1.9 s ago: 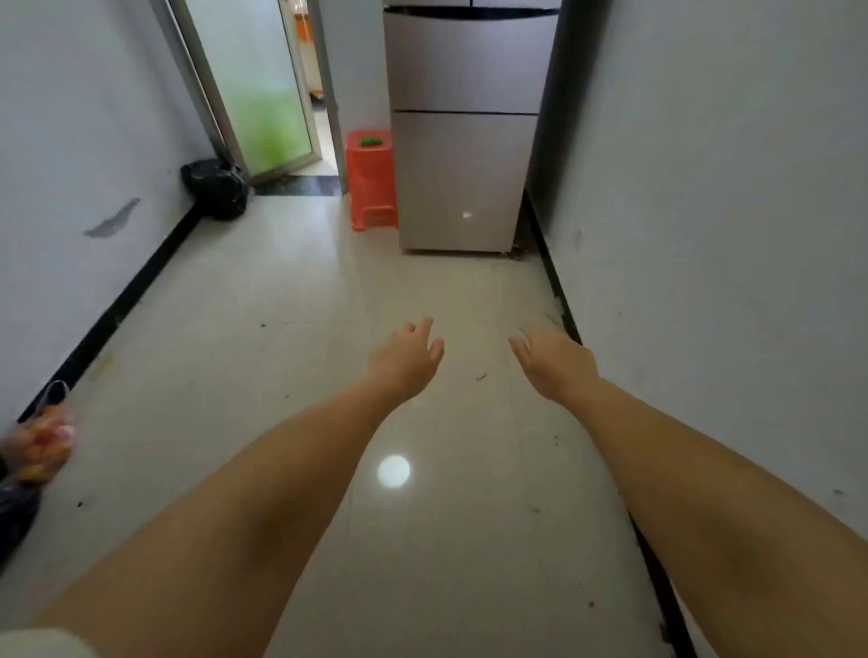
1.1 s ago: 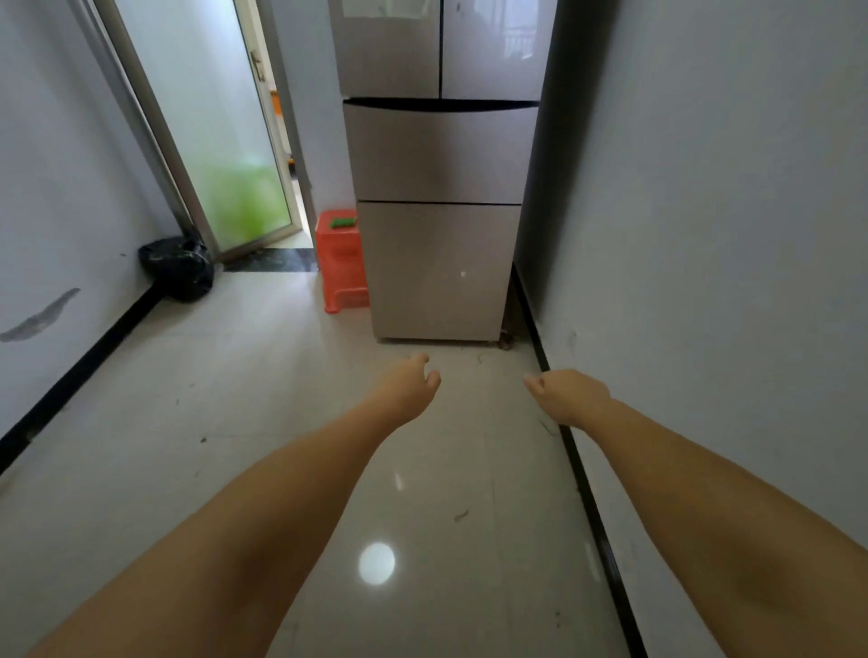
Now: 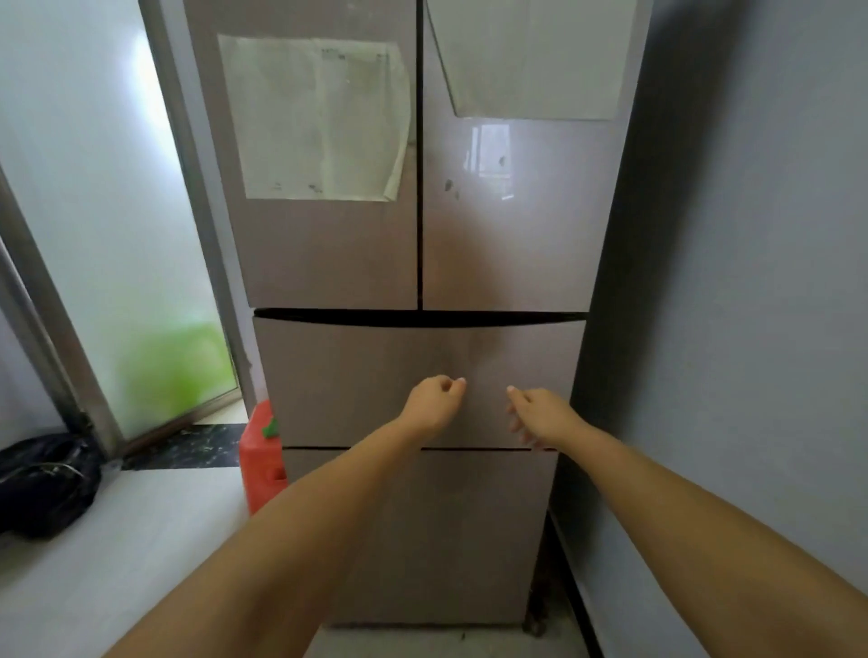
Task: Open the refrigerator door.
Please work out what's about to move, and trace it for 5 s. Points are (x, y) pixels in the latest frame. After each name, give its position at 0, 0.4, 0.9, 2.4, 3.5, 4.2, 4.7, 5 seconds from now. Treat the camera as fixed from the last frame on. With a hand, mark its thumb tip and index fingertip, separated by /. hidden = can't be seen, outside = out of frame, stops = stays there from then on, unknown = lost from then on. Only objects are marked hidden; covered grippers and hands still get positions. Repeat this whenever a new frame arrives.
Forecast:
right-hinged refrigerator door: (525, 145) (525, 145) (516, 177) (695, 170) (584, 213) hidden hidden hidden
left-hinged refrigerator door: (320, 149) (320, 149) (320, 149) (320, 149) (330, 163) (245, 145) (128, 119) (99, 117)
left hand: (460, 378)/(458, 399) (436, 290)/(439, 316) (428, 285)/(450, 300) (731, 310)/(731, 290) (357, 287)/(383, 299) (249, 213)/(174, 169) (91, 219)/(2, 158) (47, 214)/outside
right hand: (509, 386)/(507, 411) (479, 298)/(478, 313) (487, 288)/(471, 303) (773, 305)/(799, 270) (393, 256)/(419, 210) (318, 258)/(320, 224) (162, 279)/(156, 274) (117, 283)/(101, 261)

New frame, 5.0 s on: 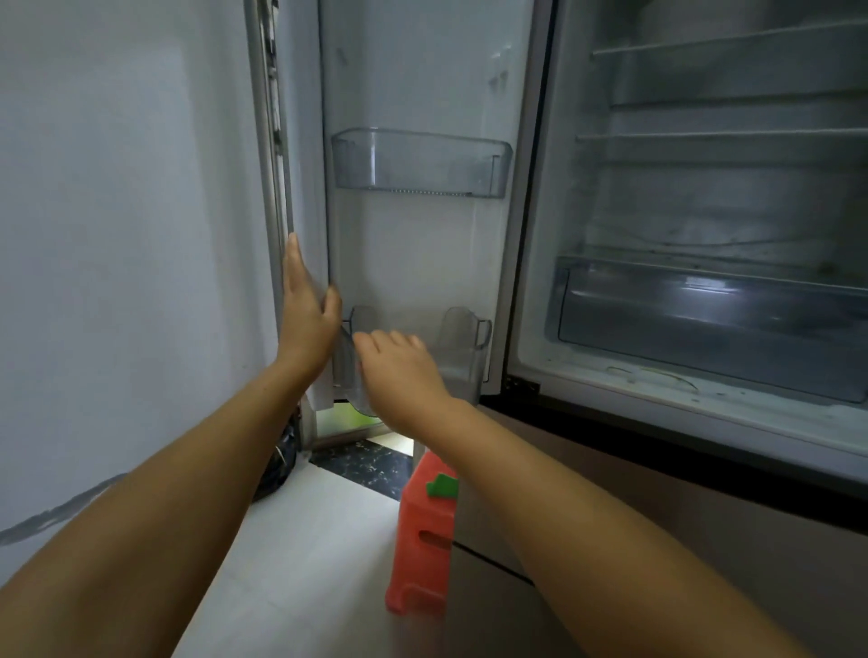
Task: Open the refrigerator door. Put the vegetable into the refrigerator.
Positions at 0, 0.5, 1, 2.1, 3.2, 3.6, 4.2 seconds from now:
left-hinged refrigerator door: (410, 204) (419, 212) (449, 318) hidden hidden hidden hidden
left hand: (331, 284)/(289, 236) (325, 325)/(278, 285) outside unknown
right hand: (368, 363)/(360, 336) (407, 383)/(402, 329) outside unknown

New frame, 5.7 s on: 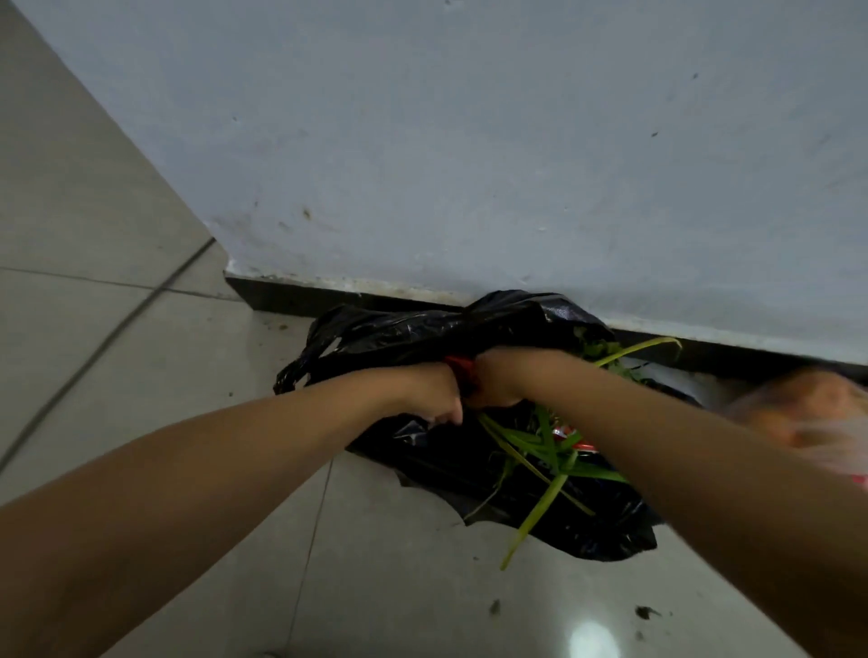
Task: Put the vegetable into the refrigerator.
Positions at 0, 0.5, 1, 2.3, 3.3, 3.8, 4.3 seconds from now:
bunch of leafy cilantro: (522, 437) (522, 437) (487, 427) (517, 538) hidden hidden hidden
bunch of long green onions: (570, 427) (586, 406) (601, 386) (594, 392) outside hidden hidden
black plastic grocery bag: (475, 423) (482, 418) (489, 414) (490, 410) (475, 437) stops

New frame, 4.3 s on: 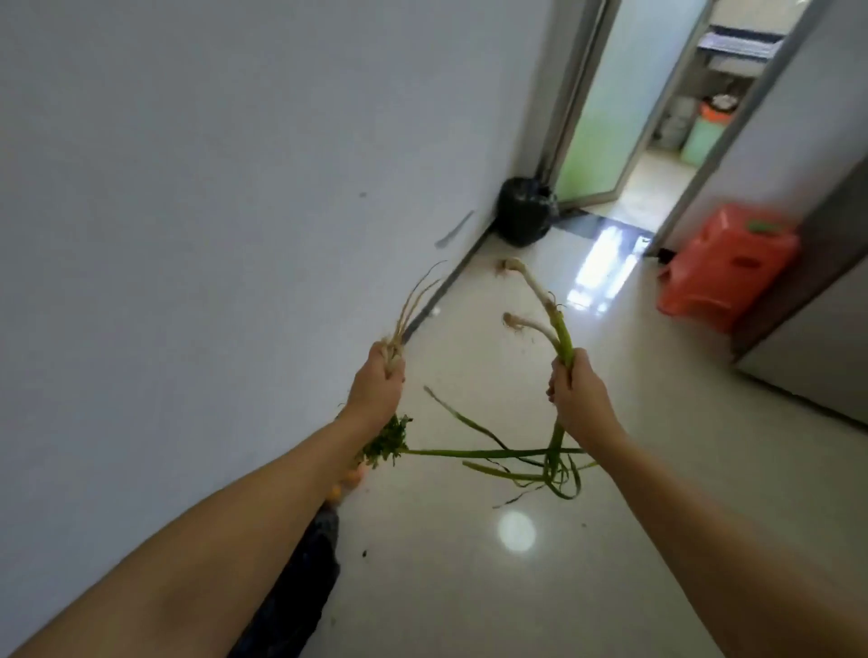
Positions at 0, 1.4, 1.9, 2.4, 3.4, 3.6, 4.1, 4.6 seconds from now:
bunch of leafy cilantro: (387, 407) outside outside outside outside outside outside outside
bunch of long green onions: (563, 393) outside outside outside outside stops
left hand: (399, 356)/(398, 351) outside outside outside outside outside outside outside
right hand: (555, 360)/(549, 365) outside outside outside outside outside outside outside

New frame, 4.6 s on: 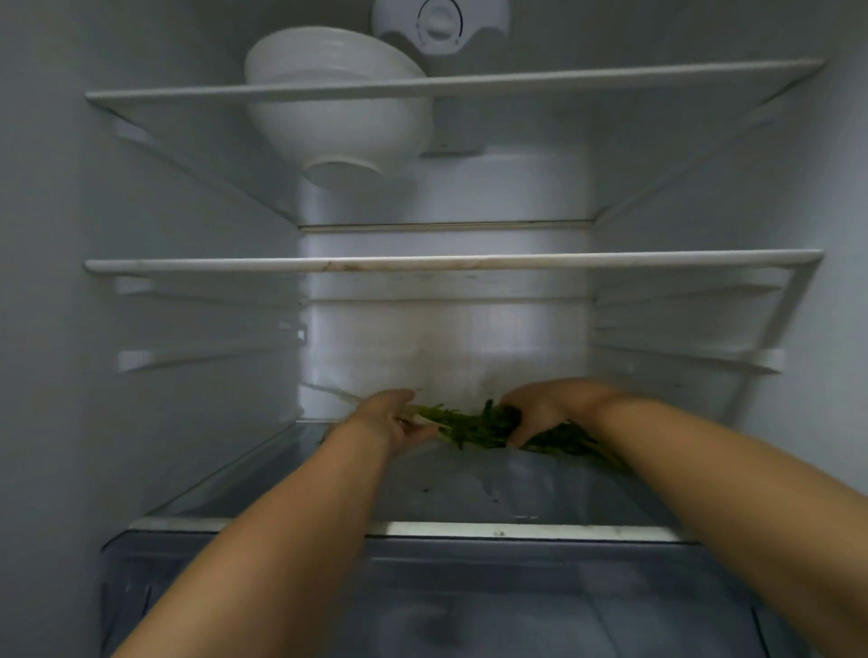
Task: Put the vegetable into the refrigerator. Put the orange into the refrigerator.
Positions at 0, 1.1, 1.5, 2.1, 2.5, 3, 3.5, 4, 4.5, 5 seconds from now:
left hand: (422, 398)/(428, 408) outside unknown
right hand: (507, 449)/(502, 417) outside unknown

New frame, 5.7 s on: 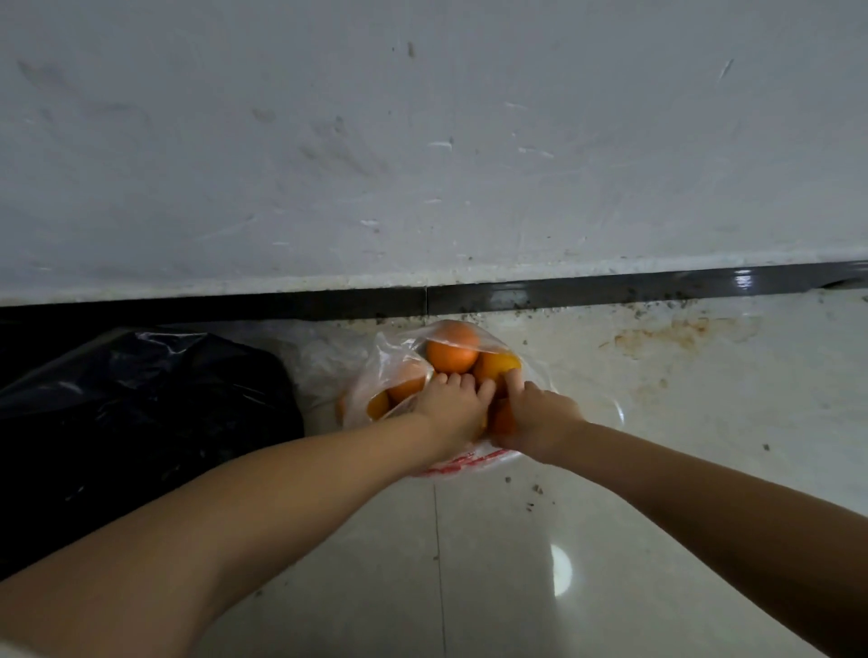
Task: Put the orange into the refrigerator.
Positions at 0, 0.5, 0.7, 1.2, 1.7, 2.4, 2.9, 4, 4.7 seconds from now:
orange: (505, 418) (614, 321) hidden hidden hidden hidden hidden hidden hidden
left hand: (480, 414)/(487, 375) (604, 418)/(530, 271) unknown
right hand: (492, 432)/(506, 382) (572, 358)/(585, 263) unknown

